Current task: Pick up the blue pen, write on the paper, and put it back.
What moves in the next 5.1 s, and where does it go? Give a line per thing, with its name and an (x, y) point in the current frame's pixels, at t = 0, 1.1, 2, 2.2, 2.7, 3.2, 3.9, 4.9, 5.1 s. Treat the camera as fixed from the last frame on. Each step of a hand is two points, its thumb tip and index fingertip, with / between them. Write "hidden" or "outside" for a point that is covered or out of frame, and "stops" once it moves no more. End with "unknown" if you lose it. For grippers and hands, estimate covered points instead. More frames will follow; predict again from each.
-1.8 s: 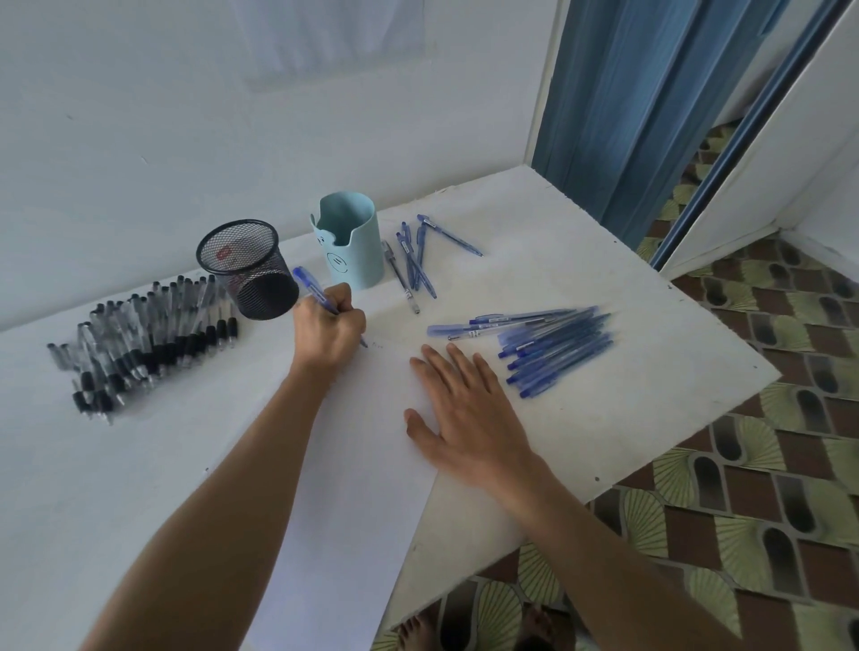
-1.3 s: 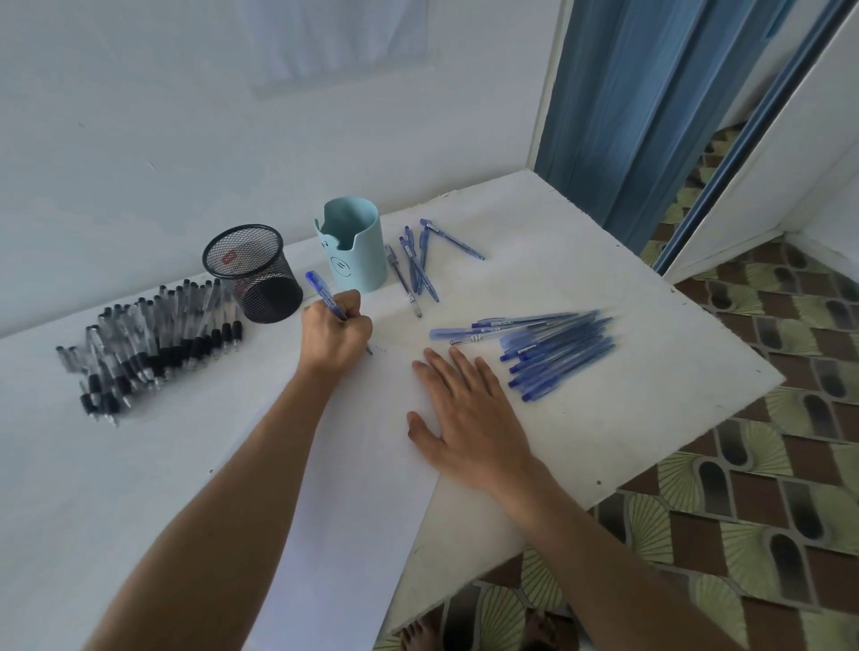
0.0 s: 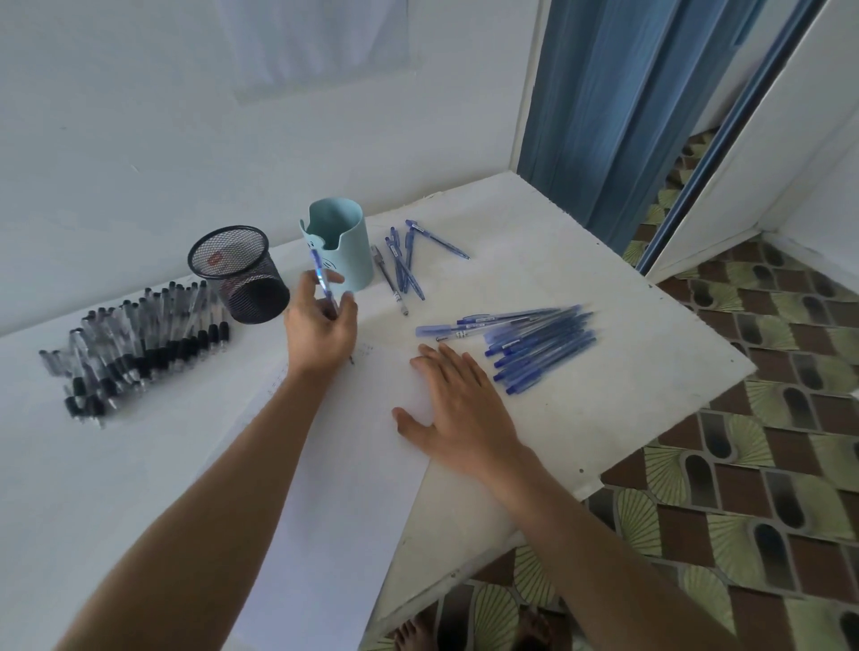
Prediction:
blue retractable pen: (327, 294) (408, 264) (399, 269) (399, 269) hidden hidden hidden hidden hidden
blue retractable pen: (507, 315) (507, 315) (512, 316) (506, 316) (378, 278) (316, 322) (308, 310) (325, 312) (328, 312)
left hand: (344, 298)/(343, 285) (414, 261)/(397, 260) (479, 313)/(477, 314) (476, 312)/(475, 313) (347, 245)/(362, 256) (295, 257)/(326, 267) (345, 318)/(335, 319) (339, 335)/(332, 330) (341, 337)/(331, 331)
right hand: (398, 410)/(414, 359) (422, 411)/(433, 359) (419, 411)/(431, 354) stops

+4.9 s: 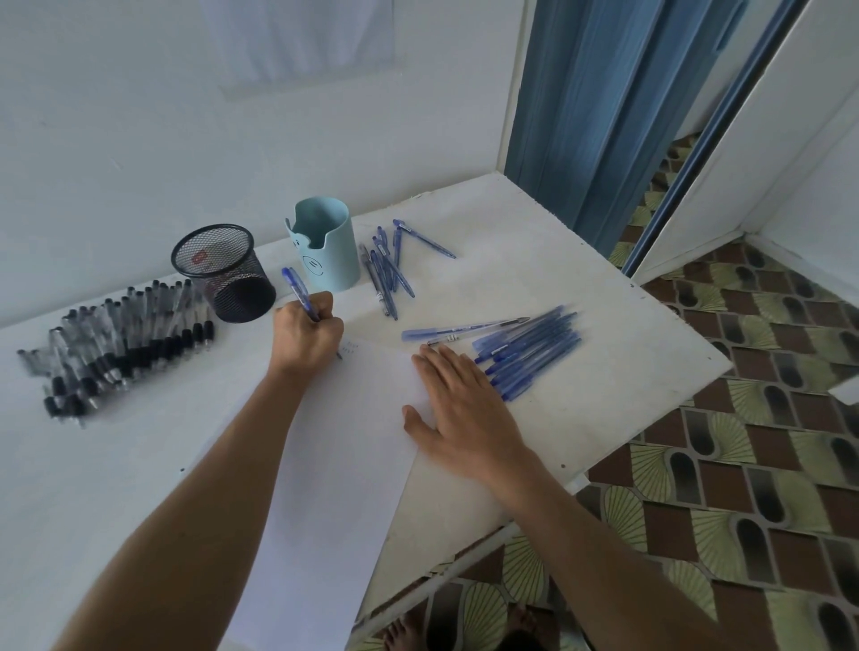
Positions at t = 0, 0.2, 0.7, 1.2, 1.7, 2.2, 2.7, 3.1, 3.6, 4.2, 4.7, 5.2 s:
blue retractable pen: (310, 310) (313, 310) (316, 313) (324, 294) (370, 297) hidden hidden hidden hidden hidden hidden hidden
blue stick pen: (458, 329) (458, 329) (458, 329) (458, 329) (458, 329) (458, 329) (458, 329) (433, 289) (369, 321) (326, 325) (255, 324) (287, 318)
translucent blue pen cap: (419, 334) (419, 334) (419, 334) (419, 334) (419, 334) (419, 334) (413, 324) (408, 316) (396, 349) hidden hidden hidden
left hand: (326, 334)/(318, 328) (327, 335)/(317, 329) (334, 334)/(320, 332) (323, 272)/(328, 282) (372, 290)/(375, 306) (374, 262)/(369, 255) (429, 327)/(435, 318) (408, 326)/(403, 312) (389, 316)/(385, 321) (336, 310)/(345, 322) (280, 313)/(273, 321) (336, 313)/(320, 313)
right hand: (409, 405)/(418, 351) (408, 404)/(419, 350) (408, 405)/(418, 352) (408, 404)/(419, 350) (409, 404)/(419, 353) (407, 405)/(418, 352) (408, 406)/(424, 355) (412, 405)/(426, 360) (396, 360)/(407, 332) (362, 341)/(381, 353) (418, 355)/(427, 364) (399, 378)/(394, 353)

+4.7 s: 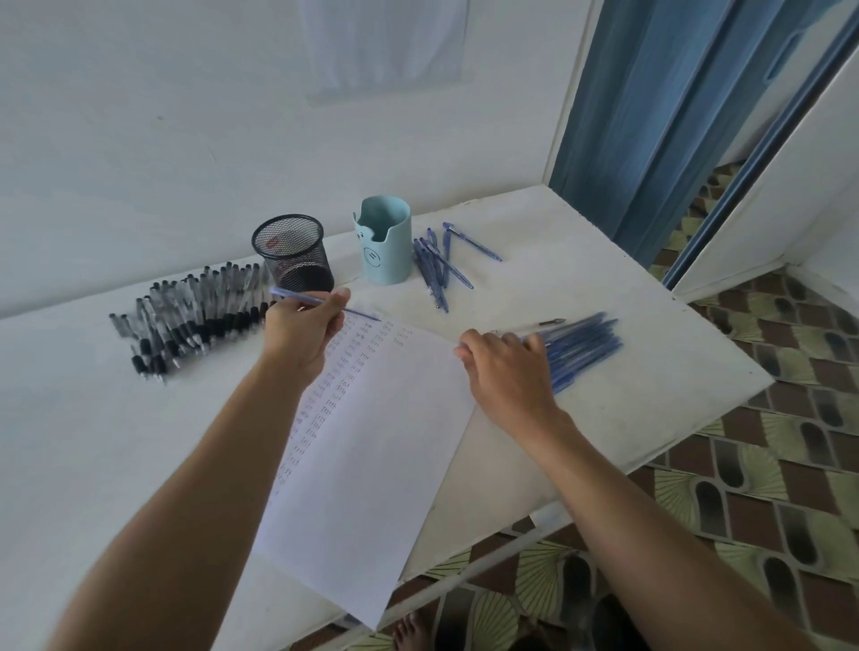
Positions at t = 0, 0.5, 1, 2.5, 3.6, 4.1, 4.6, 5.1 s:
blue stick pen: (323, 303) (352, 301) (363, 301) (379, 308) (402, 323) (405, 318) (405, 317) (439, 314)
translucent blue pen cap: hidden hidden (488, 349) (488, 349) (480, 341) (469, 328) (446, 326) (469, 321)
left hand: (345, 296)/(337, 303) (394, 300)/(380, 299) (379, 320)/(365, 319) (388, 325)/(376, 322) (415, 325)/(411, 326) (418, 318)/(414, 319) (428, 317)/(420, 323) (413, 319)/(409, 281)
right hand: (467, 344)/(473, 354) (448, 364)/(443, 341) (426, 403)/(425, 357) (424, 402)/(425, 357) (478, 340)/(476, 334) (465, 327)/(460, 318) (457, 328)/(449, 322) (468, 320)/(463, 317)

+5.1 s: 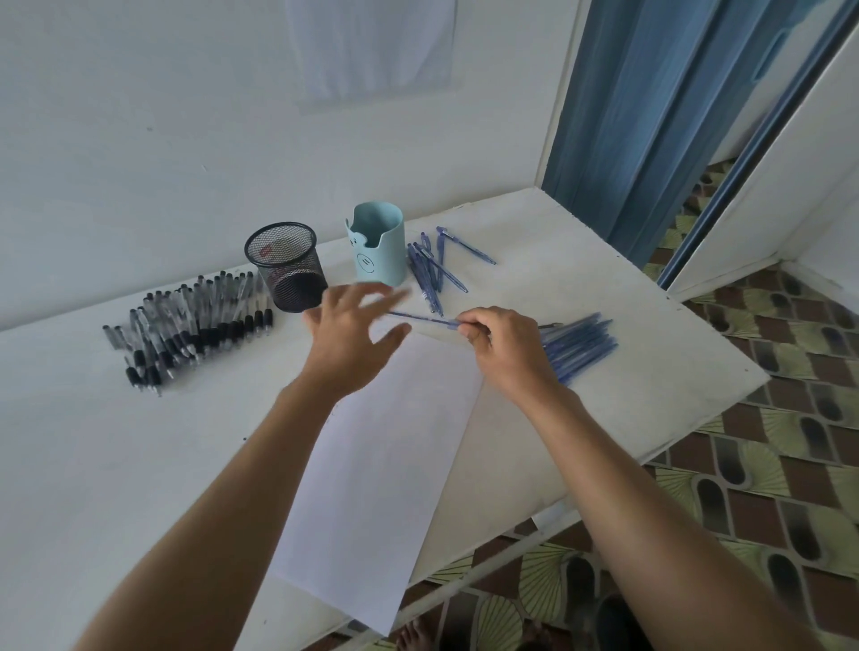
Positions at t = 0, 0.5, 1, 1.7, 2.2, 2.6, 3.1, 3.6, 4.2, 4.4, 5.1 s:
blue stick pen: (432, 319) (412, 274) (422, 266) hidden hidden hidden hidden hidden hidden hidden hidden
clear pen with black tip: (515, 331) (515, 331) (515, 331) (482, 286) (389, 314) (346, 305) (359, 299) (371, 301) (378, 306) (367, 303) (460, 304)
left hand: (407, 324)/(402, 287) (410, 288)/(403, 296) (428, 265)/(414, 273) (461, 283)/(460, 283) (351, 273)/(370, 297) (381, 296)/(379, 300) (374, 324)/(364, 322) (378, 331)/(369, 328) (385, 335)/(378, 331) (378, 327)/(373, 327) (450, 321)/(449, 322)
right hand: (462, 325)/(457, 322) (447, 398)/(446, 364) (450, 405)/(452, 356) (451, 404)/(461, 350) (451, 399)/(463, 344) (455, 402)/(462, 347) (455, 403)/(460, 347) (448, 400)/(460, 345) (450, 402)/(460, 346) (447, 400)/(459, 346) (464, 382)/(477, 338)

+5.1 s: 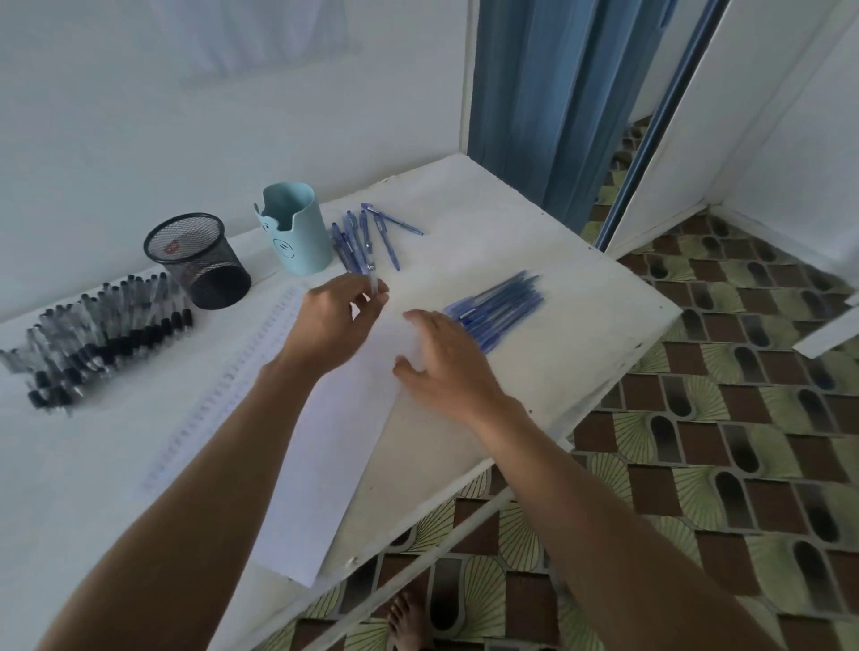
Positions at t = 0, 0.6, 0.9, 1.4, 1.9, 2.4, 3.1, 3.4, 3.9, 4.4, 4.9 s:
clear pen with black tip: (373, 275) (856, 483) (849, 560) (656, 560) (648, 572) (648, 572) hidden hidden hidden hidden hidden
translucent blue stick pen: (485, 291) (485, 291) (485, 291) (485, 291) (485, 291) (485, 291) (485, 291) (485, 291) (481, 288) (419, 270) (382, 295)
left hand: (376, 296)/(375, 297) (737, 490)/(735, 491) (754, 566)/(741, 551) (618, 571)/(613, 574) (604, 566)/(605, 558) (674, 503)/(680, 495) (571, 371)/(577, 361) (447, 326)/(454, 326) (450, 303)/(448, 307) (434, 305)/(431, 303) (403, 285)/(400, 302)
right hand: (396, 355)/(406, 309) (794, 476)/(786, 435) (806, 549)/(792, 514) (656, 559)/(661, 538) (628, 572)/(633, 553) (729, 546)/(723, 519) (630, 406)/(604, 365) (509, 343)/(513, 307) (498, 311)/(511, 279) (499, 306)/(509, 276) (411, 319)/(409, 313)

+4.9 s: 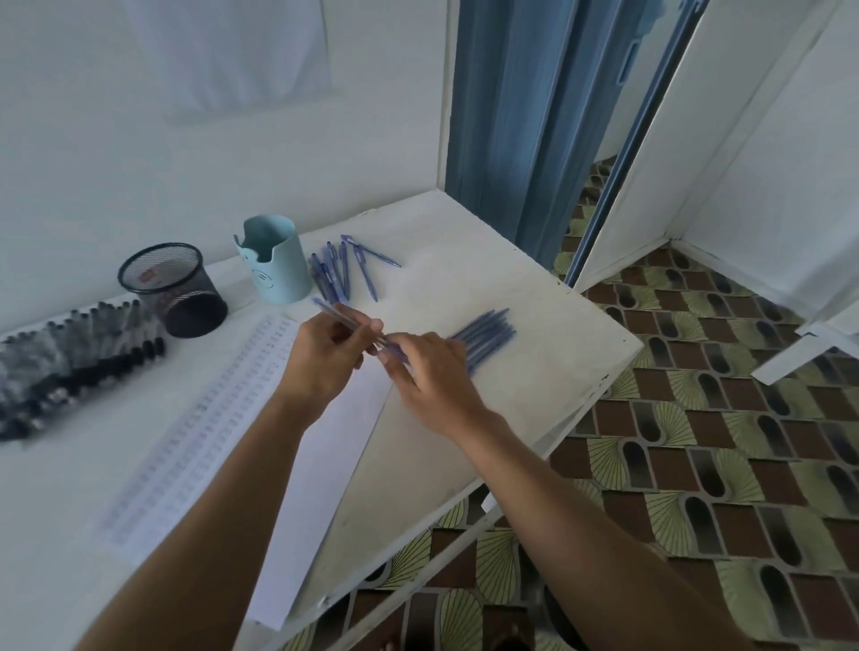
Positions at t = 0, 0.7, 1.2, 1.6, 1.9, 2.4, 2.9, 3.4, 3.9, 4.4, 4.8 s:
translucent blue stick pen: (357, 328) (259, 349) (214, 347) (246, 327) (255, 318) (260, 319) (264, 321) (266, 321) (257, 323) (301, 342) (308, 336)
left hand: (377, 319)/(375, 334) (273, 335)/(276, 347) (246, 336)/(249, 331) (283, 326)/(271, 333) (278, 334)/(263, 335) (276, 334)/(264, 336) (280, 337)/(267, 339) (284, 340)/(269, 335) (282, 298)/(263, 299) (316, 342)/(318, 338) (325, 332)/(318, 337)
right hand: (385, 351)/(383, 344) (351, 359)/(356, 370) (386, 364)/(385, 353) (329, 395)/(325, 361) (319, 412)/(328, 358) (318, 410)/(335, 358) (316, 409)/(334, 358) (318, 411)/(334, 355) (316, 411)/(334, 354) (392, 365)/(390, 345) (382, 341)/(382, 332)

